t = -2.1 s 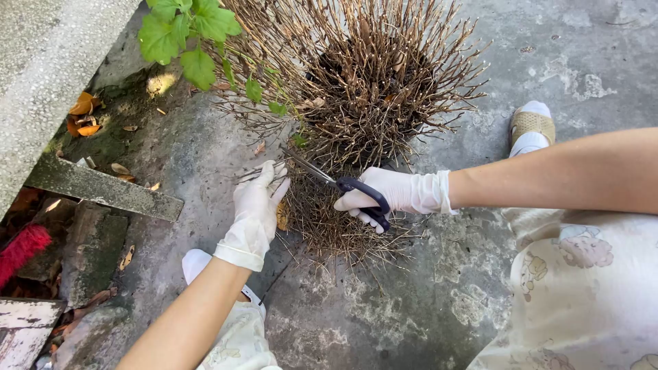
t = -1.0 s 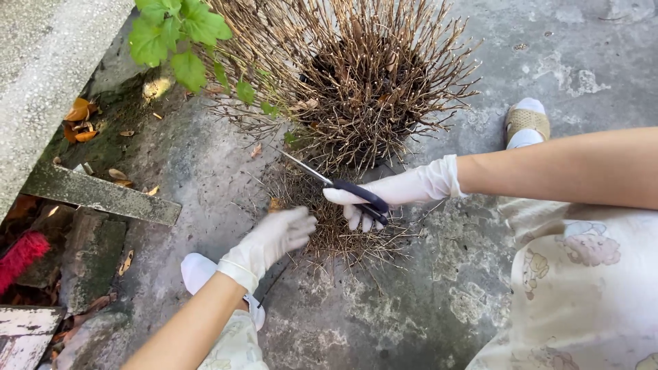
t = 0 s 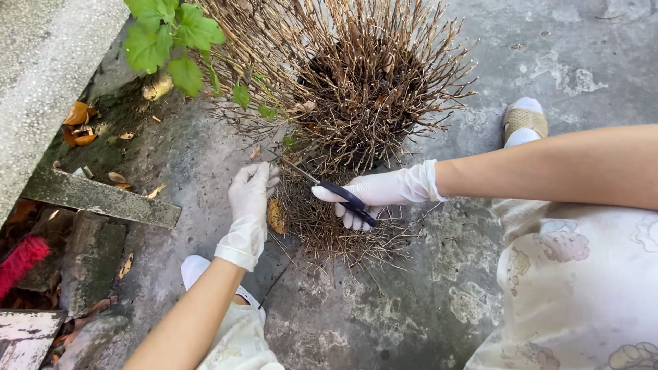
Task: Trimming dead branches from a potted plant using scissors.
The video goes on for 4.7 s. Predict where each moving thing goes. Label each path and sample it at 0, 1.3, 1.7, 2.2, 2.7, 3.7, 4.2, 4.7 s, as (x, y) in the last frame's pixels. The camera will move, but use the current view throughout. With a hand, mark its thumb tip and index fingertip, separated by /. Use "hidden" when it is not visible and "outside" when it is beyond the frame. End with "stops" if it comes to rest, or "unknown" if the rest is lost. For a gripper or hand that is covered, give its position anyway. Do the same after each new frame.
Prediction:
dark-handled scissors: (323, 185) (354, 204) (409, 225) (421, 220) (427, 221) (443, 206) (421, 215) (372, 160)
left hand: (265, 164)/(268, 166) (295, 204)/(299, 209) (311, 205)/(311, 199) (330, 170)/(338, 166) (329, 168)/(337, 172) (253, 188)/(258, 184) (197, 111)/(196, 109) (238, 130)/(249, 119)
right hand: (321, 192)/(345, 219) (350, 218)/(381, 227) (418, 240)/(438, 222) (430, 231)/(451, 216) (435, 229)/(455, 216) (457, 218)/(469, 205) (447, 238)/(455, 217) (389, 170)/(405, 198)

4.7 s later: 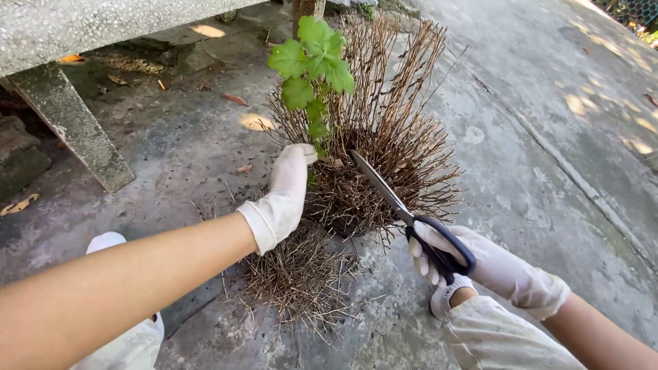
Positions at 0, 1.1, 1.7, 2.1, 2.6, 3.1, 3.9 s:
dark-handled scissors: (409, 219) (418, 185) (456, 170) (424, 200) (406, 244) (370, 254) (355, 254)
green leafy sprig: (313, 74) (375, 154) (271, 257) (271, 257) (270, 269) (235, 276) (253, 279)
left hand: (296, 148)/(305, 146) (368, 121)/(392, 76) (244, 82)/(259, 89) (239, 126)/(249, 131) (312, 207)/(303, 203) (287, 205)/(294, 196) (300, 209)/(301, 207)
right hand: (423, 230)/(417, 259) (428, 196)/(413, 224) (469, 177)/(444, 203) (438, 212)/(423, 239) (424, 270)/(413, 286) (383, 267)/(381, 296) (360, 270)/(362, 294)

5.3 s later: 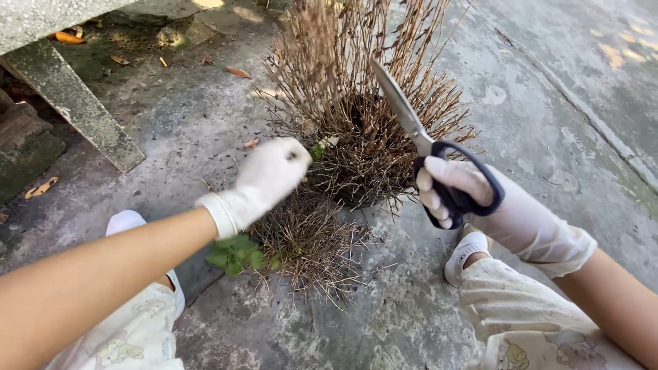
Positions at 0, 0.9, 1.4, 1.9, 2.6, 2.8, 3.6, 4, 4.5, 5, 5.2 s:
dark-handled scissors: (426, 147) (418, 155) (393, 173) (377, 167) (366, 155) (368, 160) (383, 170) (380, 161) (364, 164) (436, 131) (425, 145)
bunch of dry stems: hidden hidden hidden (317, 64) (320, 67) (319, 64) (313, 53) (354, 68) (310, 47) (335, 222) hidden
left hand: (301, 160)/(307, 164) (304, 120)/(298, 122) (347, 105)/(317, 79) (335, 97)/(327, 96) (341, 101)/(331, 102) (337, 101)/(332, 98) (335, 81)/(329, 90) (364, 94)/(355, 102) (339, 78)/(340, 83) (313, 230)/(315, 227) (270, 227)/(279, 203)
right hand: (430, 167)/(427, 195) (425, 168)/(420, 192) (414, 178)/(379, 207) (384, 181)/(379, 200) (361, 168)/(372, 182) (361, 178)/(372, 192) (393, 193)/(388, 202) (389, 178)/(383, 194) (362, 181)/(379, 198) (433, 140)/(435, 159) (421, 165)/(426, 182)

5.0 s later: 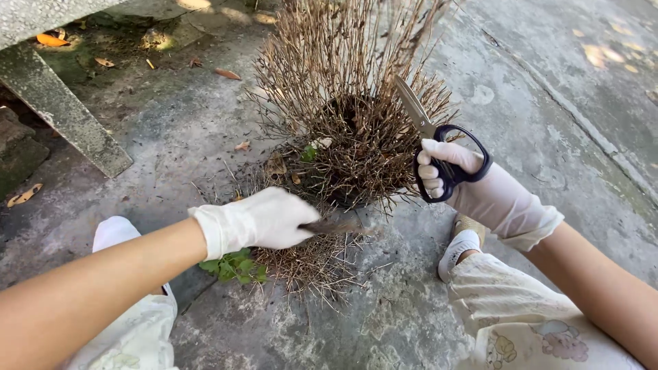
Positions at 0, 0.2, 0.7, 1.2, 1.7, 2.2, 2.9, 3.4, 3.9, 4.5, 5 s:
dark-handled scissors: (430, 134) (419, 148) (441, 123) (429, 142) (418, 148) (403, 138) (402, 110) (402, 112) (401, 110) (403, 120) (447, 128)
bunch of dry stems: hidden hidden hidden hidden hidden (374, 29) (366, 40) (368, 39) (367, 41) (352, 21) hidden
left hand: (309, 235)/(311, 231) (266, 232)/(275, 208) (306, 116)/(301, 127) (322, 130)/(316, 137) (379, 48)/(368, 48) (394, 56)/(382, 51) (388, 64)/(378, 64) (392, 65)/(384, 64) (391, 68)/(383, 69) (383, 49)/(378, 50) (322, 166)/(331, 154)
right hand: (426, 143)/(429, 161) (416, 168)/(421, 185) (434, 141)/(426, 159) (415, 155)/(408, 168) (395, 169)/(388, 182) (412, 132)/(374, 188) (421, 95)/(382, 135) (409, 103)/(384, 141) (402, 106)/(387, 131) (388, 135)/(393, 149) (428, 146)/(427, 168)

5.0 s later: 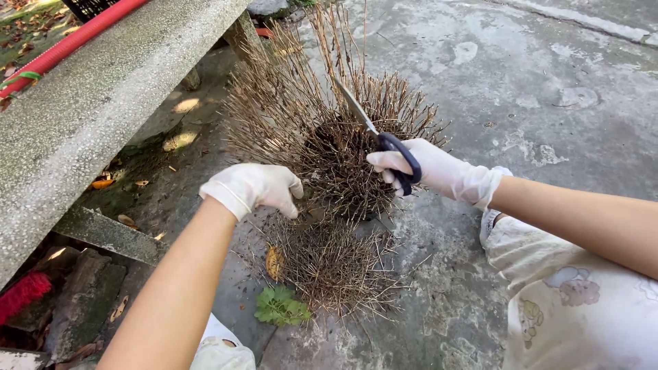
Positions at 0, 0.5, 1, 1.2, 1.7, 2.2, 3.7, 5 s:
dark-handled scissors: (379, 138) (441, 110) (431, 110) (427, 112) (425, 119) (366, 153) (319, 259) (302, 221)
small dry twig: hidden hidden hidden (370, 130) (354, 187) hidden hidden hidden
left hand: (298, 215)/(304, 198) (346, 125)/(352, 114) (346, 141)/(355, 129) (355, 140)/(353, 133) (341, 192)/(341, 191) (285, 236)/(287, 234) (259, 189)/(257, 187) (263, 196)/(262, 196)
right hand: (369, 162)/(382, 177) (424, 97)/(427, 105) (414, 104)/(416, 113) (412, 102)/(414, 112) (412, 110)/(413, 121) (362, 162)/(366, 177) (325, 256)/(329, 301) (301, 243)/(316, 249)

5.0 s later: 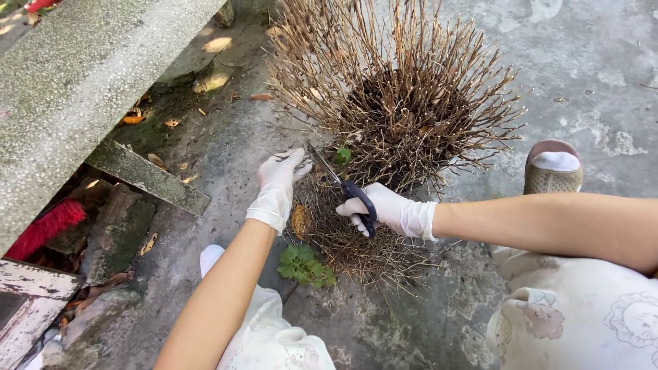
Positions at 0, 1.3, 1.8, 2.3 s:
dark-handled scissors: (342, 186) (386, 214) (380, 213) (353, 192)
left hand: (298, 151)/(297, 150) (306, 187)/(293, 177) (312, 138)/(304, 120) (298, 141)/(290, 151)
right hand: (339, 211)/(354, 219) (384, 236)/(402, 246) (381, 227)/(400, 247) (359, 191)/(357, 238)

